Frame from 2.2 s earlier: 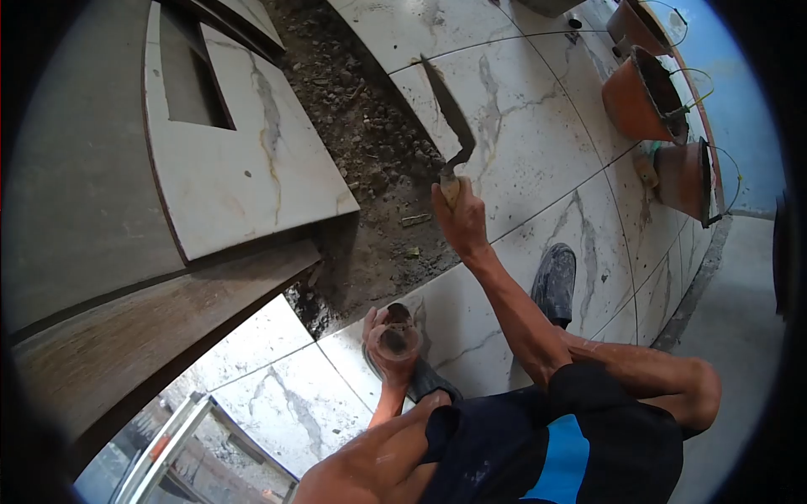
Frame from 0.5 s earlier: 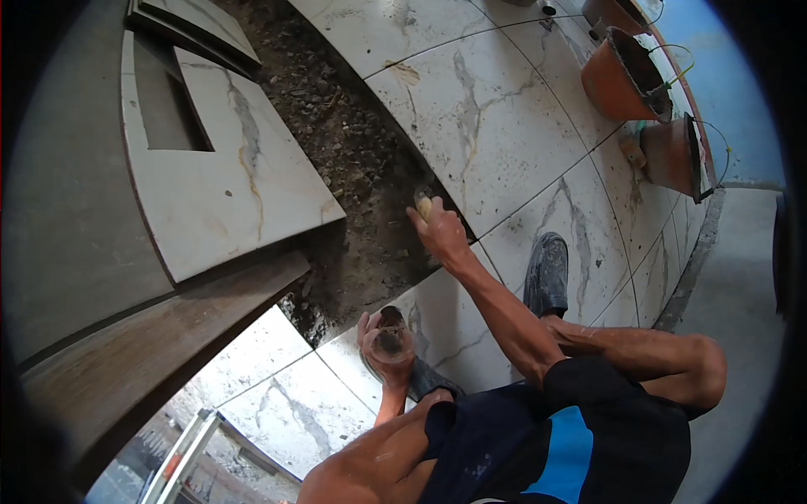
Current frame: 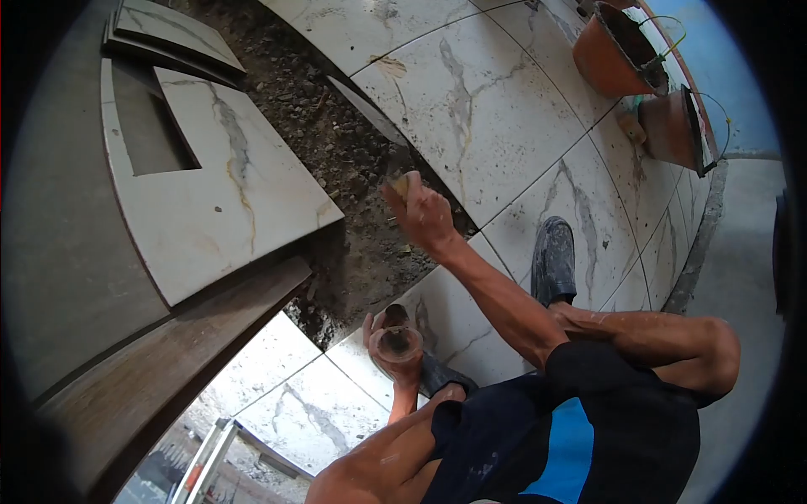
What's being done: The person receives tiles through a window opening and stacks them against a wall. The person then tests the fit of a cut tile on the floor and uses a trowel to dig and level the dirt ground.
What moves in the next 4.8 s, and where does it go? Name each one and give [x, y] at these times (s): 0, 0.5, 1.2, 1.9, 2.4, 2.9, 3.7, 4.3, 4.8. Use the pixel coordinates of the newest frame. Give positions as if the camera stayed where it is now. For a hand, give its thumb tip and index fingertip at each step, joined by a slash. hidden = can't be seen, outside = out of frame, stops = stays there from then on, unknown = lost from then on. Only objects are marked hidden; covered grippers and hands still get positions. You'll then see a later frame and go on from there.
metal trowel with wooden handle: [388, 142] [399, 147] [387, 130] [392, 140] [400, 162] [403, 137] [427, 155] [404, 156] [407, 158]
right hand: [389, 193]/[412, 189] [393, 190]/[416, 189] [381, 175]/[404, 175] [385, 184]/[406, 187] [396, 197]/[414, 198] [399, 190]/[418, 193] [419, 206]/[435, 198] [404, 208]/[424, 205] [404, 203]/[423, 201]

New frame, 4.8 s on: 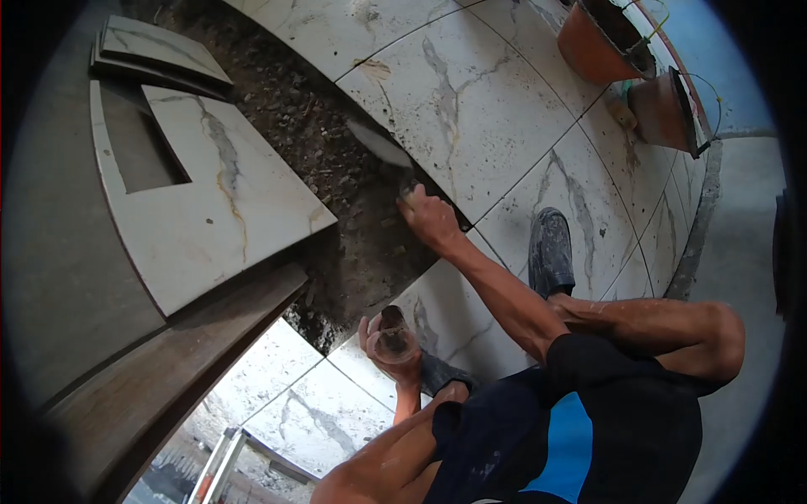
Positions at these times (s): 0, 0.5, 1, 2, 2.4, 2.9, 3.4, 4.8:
metal trowel with wooden handle: [395, 159] [380, 150] [396, 155] [391, 155] [423, 213] [450, 203] [443, 208] [447, 192]
right hand: [395, 204]/[414, 201] [391, 200]/[411, 195] [398, 200]/[416, 198] [395, 206]/[415, 203] [409, 258]/[419, 268] [450, 244]/[467, 244] [442, 248]/[461, 248] [495, 242]/[496, 220]

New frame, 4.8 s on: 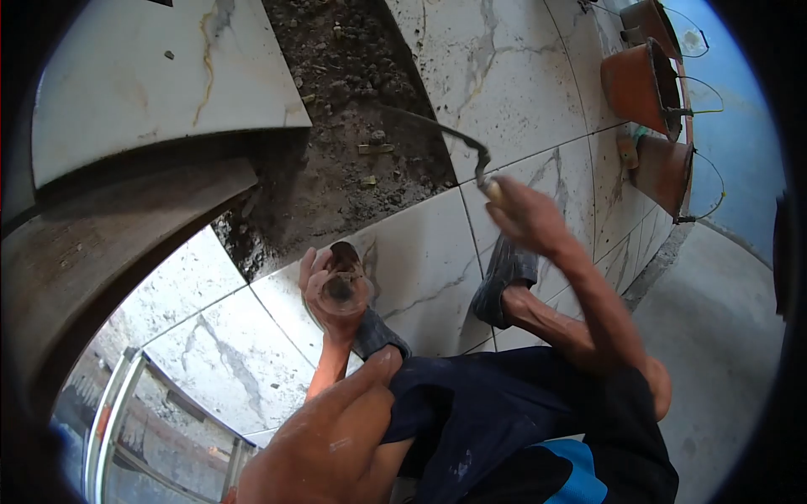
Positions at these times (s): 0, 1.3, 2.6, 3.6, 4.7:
metal trowel with wooden handle: [459, 139] [487, 215] [503, 186] [400, 199] [456, 90]
clear plastic cup: [340, 283] [338, 284] [338, 284] [262, 312] [267, 271]
left hand: [359, 274]/[325, 272] [348, 276]/[325, 272] [357, 274]/[325, 273] [278, 298]/[240, 310] [279, 258]/[242, 260]
right hand: [491, 212]/[499, 190] [540, 290]/[533, 247] [576, 206]/[557, 189] [461, 234]/[467, 216] [450, 162]/[464, 153]

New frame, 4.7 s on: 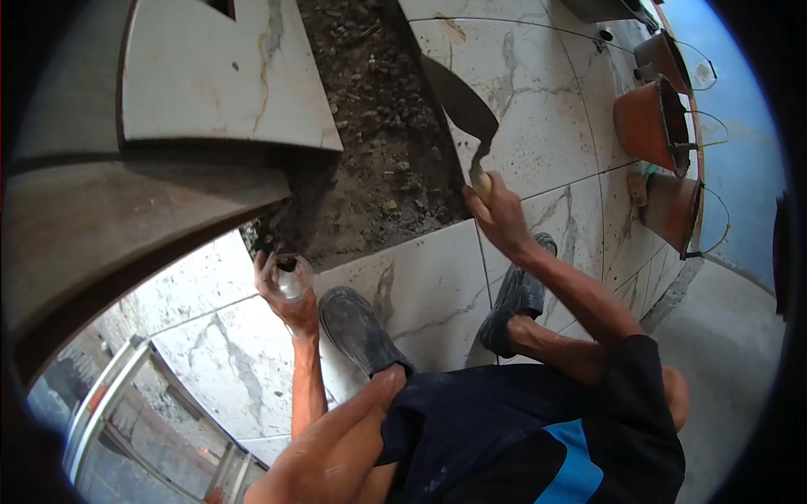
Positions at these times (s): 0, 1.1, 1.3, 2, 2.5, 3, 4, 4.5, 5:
metal trowel with wooden handle: [475, 127] [444, 113] [431, 129] [447, 134] [457, 133] [441, 146] [451, 164] [449, 163] [425, 147]
right hand: [467, 193]/[479, 186] [428, 165]/[440, 166] [426, 165]/[439, 167] [426, 179]/[444, 187] [431, 181]/[450, 191] [421, 180]/[440, 190] [433, 197]/[447, 211] [429, 199]/[445, 212] [421, 176]/[439, 182]

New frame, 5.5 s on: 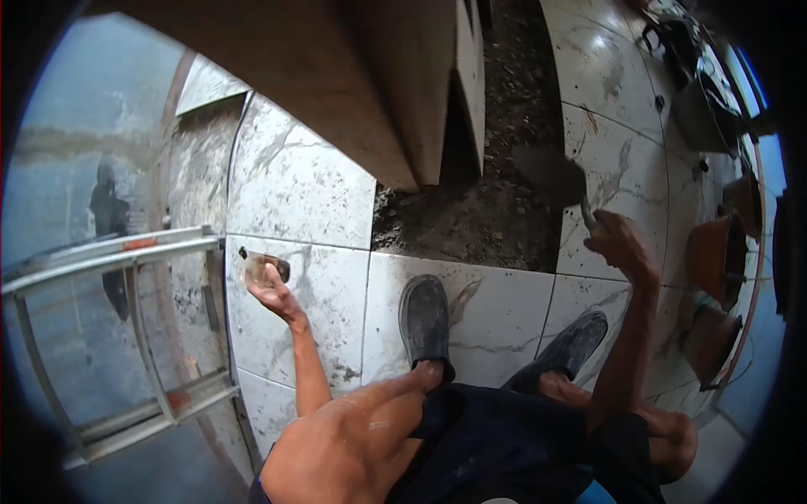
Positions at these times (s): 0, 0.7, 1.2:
metal trowel with wooden handle: [562, 185] [365, 231] [376, 247]
clear plastic cup: [265, 271] [241, 287] [193, 307]
left hand: [272, 269]/[253, 267] [245, 280]/[229, 289] [197, 300]/[187, 319]
right hand: [586, 245]/[594, 228] [389, 278]/[400, 279] [388, 263]/[394, 267]

